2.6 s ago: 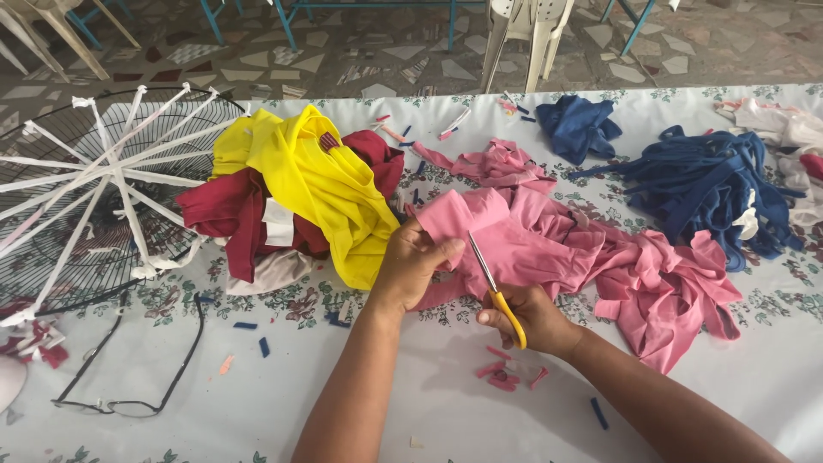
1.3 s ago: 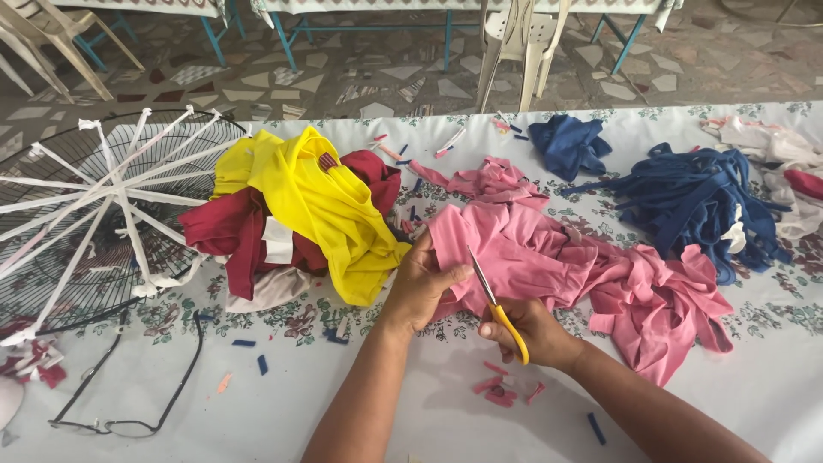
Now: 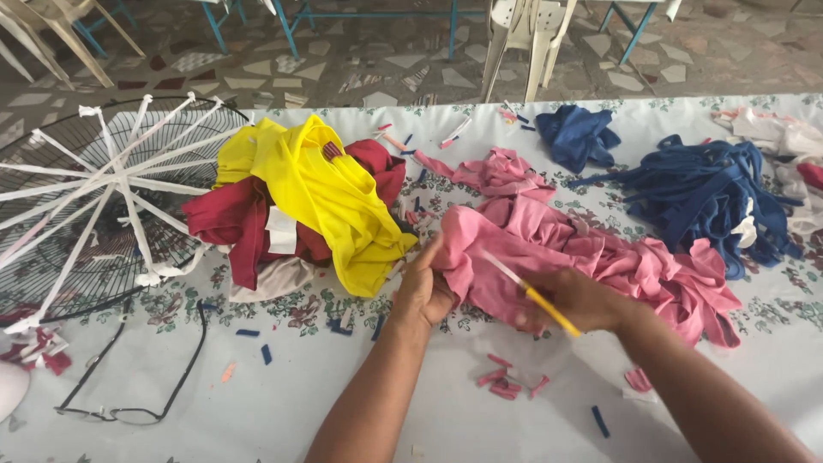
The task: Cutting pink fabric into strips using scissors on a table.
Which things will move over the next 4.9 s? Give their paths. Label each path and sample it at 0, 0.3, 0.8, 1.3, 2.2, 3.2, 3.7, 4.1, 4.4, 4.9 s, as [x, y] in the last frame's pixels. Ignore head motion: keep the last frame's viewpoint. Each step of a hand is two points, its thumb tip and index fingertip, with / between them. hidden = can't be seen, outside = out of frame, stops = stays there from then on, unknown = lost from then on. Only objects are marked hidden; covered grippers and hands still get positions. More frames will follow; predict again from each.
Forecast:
yellow-handled scissors: [531, 292] [551, 250] [568, 196] [587, 173] [520, 302] [501, 296] [499, 298] [501, 297] [499, 297] [503, 288]
pink fabric piece: [499, 260] [507, 256] [502, 198] [497, 222] [485, 225] [495, 223] [491, 224] [495, 224] [493, 227] [499, 222]
left hand: [435, 230]/[447, 249] [484, 239]/[484, 277] [475, 238]/[483, 234] [469, 246]/[470, 230] [456, 256]/[447, 233] [487, 285]/[474, 238] [473, 264]/[460, 238] [485, 268]/[469, 244] [480, 265]/[468, 243] [484, 276]/[477, 262]
right hand: [521, 318]/[536, 305] [546, 239]/[548, 213] [544, 201]/[571, 178] [546, 197]/[554, 172] [516, 337]/[516, 327] [488, 323]/[487, 320] [484, 325]/[485, 323] [485, 320]/[487, 325] [486, 322]/[488, 324] [488, 312]/[490, 317]

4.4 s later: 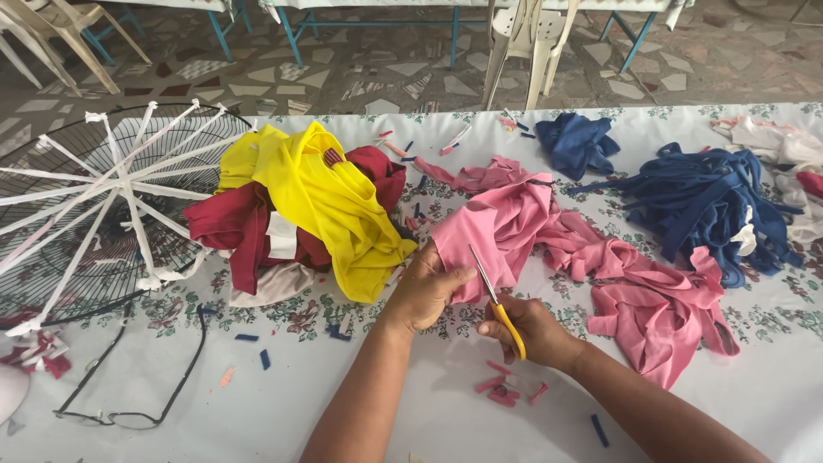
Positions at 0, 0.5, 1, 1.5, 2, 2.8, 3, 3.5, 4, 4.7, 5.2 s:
yellow-handled scissors: [498, 305] [502, 295] [499, 305] [498, 306] [499, 306] [502, 305] [500, 308] [499, 312] [505, 296] [500, 304] [491, 329]
left hand: [479, 272]/[467, 250] [483, 284]/[476, 269] [480, 268]/[472, 250] [480, 274]/[470, 253] [485, 277]/[471, 252] [491, 276]/[481, 246] [478, 268]/[466, 245] [463, 271]/[459, 226] [490, 295]/[480, 238] [446, 222]/[459, 252] [460, 255]/[471, 259]
right hand: [484, 329]/[487, 332] [486, 319]/[489, 324] [487, 331]/[484, 333] [486, 332]/[484, 337] [486, 334]/[486, 336] [489, 329]/[488, 334] [490, 333]/[489, 337] [487, 338]/[489, 342] [497, 310]/[497, 335] [489, 325]/[492, 339] [483, 359]/[499, 360]

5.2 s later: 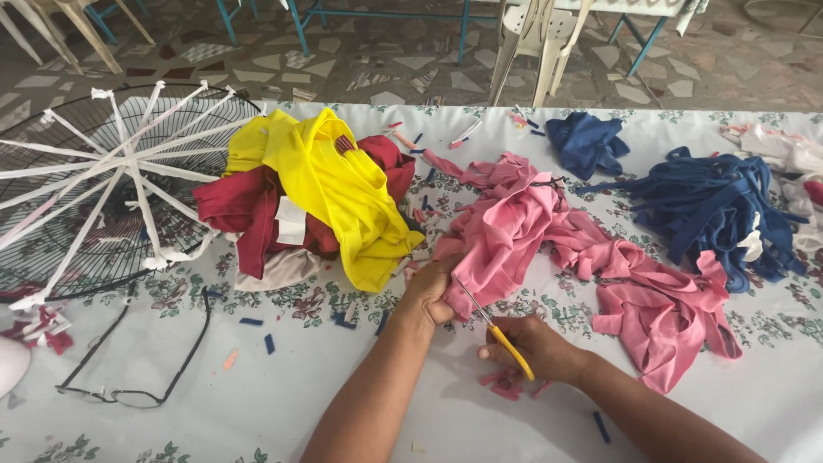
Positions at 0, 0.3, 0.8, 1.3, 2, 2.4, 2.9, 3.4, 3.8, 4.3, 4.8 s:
yellow-handled scissors: [492, 328] [543, 313] [504, 221] [540, 233] [507, 286] [506, 301] [486, 298] [487, 292] stops
pink fabric piece: [502, 240] [496, 241] [489, 253] [488, 238] [491, 231] [491, 231] [494, 229] stops
left hand: [465, 253]/[475, 256] [456, 241]/[459, 260] [478, 236]/[479, 272] [423, 216]/[438, 204] [444, 236]/[431, 204] [429, 225]/[429, 205] [445, 231]/[434, 209] [477, 264]/[447, 206] [474, 254]/[452, 212] [472, 259]/[447, 203] [470, 259]/[440, 196]
right hand: [484, 357]/[500, 359] [533, 335]/[520, 314] [501, 228]/[504, 213] [521, 255]/[528, 231] [495, 304]/[508, 314] [505, 326]/[516, 333] [471, 321]/[477, 317] [473, 315]/[473, 311] stops

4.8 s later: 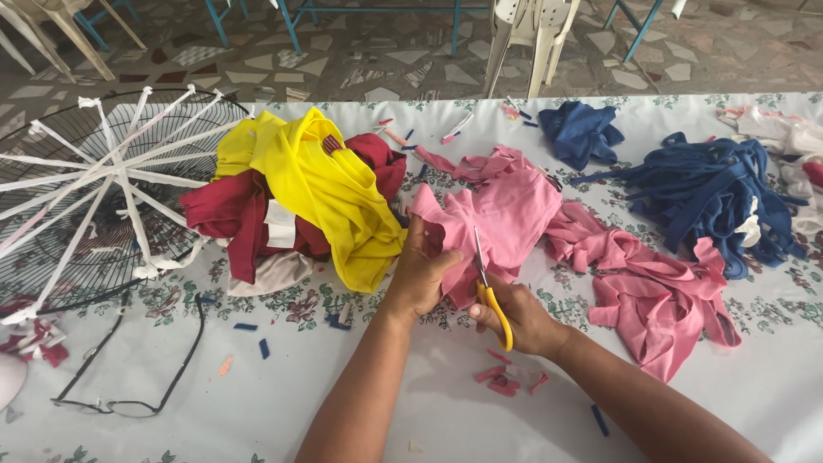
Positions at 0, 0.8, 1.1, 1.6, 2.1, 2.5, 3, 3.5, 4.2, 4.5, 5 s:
left hand: [464, 256]/[432, 194] [451, 236]/[429, 205] [446, 231]/[431, 205] [444, 250]/[429, 202] [452, 263]/[440, 207] [449, 262]/[441, 208] [450, 259]/[438, 203] [454, 250]/[438, 210] [453, 245]/[432, 197] [457, 251]/[440, 201] [466, 259]/[450, 205]

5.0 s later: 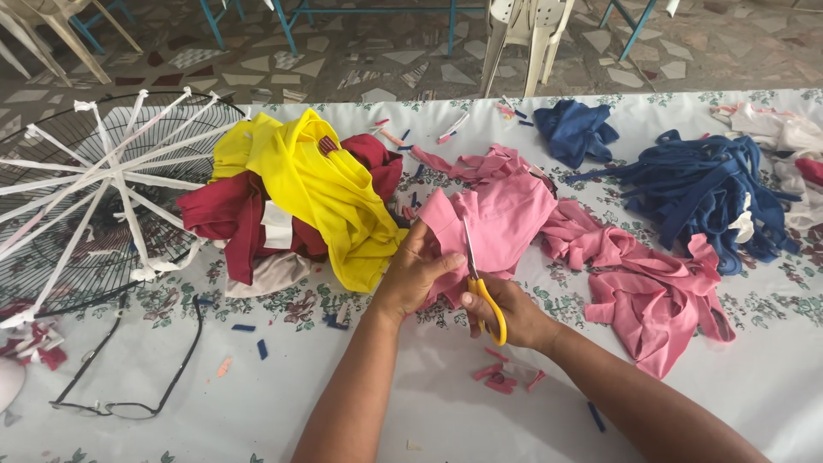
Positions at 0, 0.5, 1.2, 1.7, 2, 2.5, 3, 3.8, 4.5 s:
yellow-handled scissors: [477, 282] [478, 284] [481, 282] [532, 237] [539, 252] [535, 269] [554, 254] [554, 256] [533, 286]
left hand: [463, 259]/[447, 206] [454, 263]/[441, 207] [447, 236]/[440, 228] [485, 252]/[473, 249] [499, 256]/[485, 258] [519, 292]/[514, 226] [506, 292]/[518, 273] [498, 278]/[500, 270] [486, 253]/[486, 252]
right hand: [468, 300]/[463, 309] [467, 304]/[468, 308] [465, 305]/[470, 305] [503, 261]/[507, 236] [502, 275]/[516, 246] [519, 297]/[520, 262] [526, 291]/[522, 254] [522, 286]/[527, 254] [522, 322]/[524, 300]

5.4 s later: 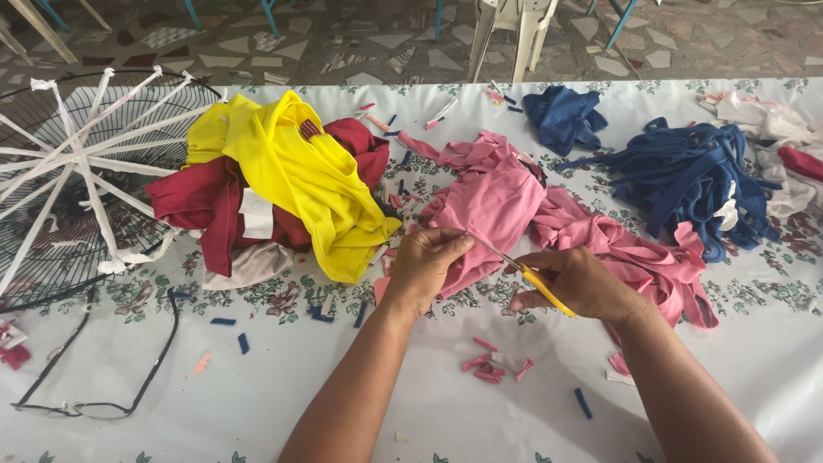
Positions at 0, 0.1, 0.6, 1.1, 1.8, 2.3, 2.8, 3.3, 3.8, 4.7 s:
yellow-handled scissors: [525, 270] [524, 270] [518, 271] [532, 247] [595, 213] [580, 228] [599, 211] [558, 240] [544, 248] [521, 273]
pink fabric piece: [484, 216] [483, 216] [483, 217] [481, 216] [486, 216] [501, 218] [493, 217] stops
left hand: [469, 240]/[469, 239] [469, 240]/[469, 239] [475, 243]/[475, 243] [479, 246]/[479, 243] [483, 262]/[471, 217] [469, 254]/[479, 246] [464, 268]/[474, 254] [476, 249]/[481, 240] [500, 281]/[508, 227] [469, 233]/[466, 227]
right hand: [518, 307]/[516, 271] [518, 307]/[516, 274] [512, 308]/[510, 265] [505, 280]/[514, 262] [559, 228]/[564, 211] [569, 232]/[588, 198] [557, 228]/[565, 211] [515, 259]/[530, 228] [505, 273]/[512, 239] [510, 310]/[510, 285]

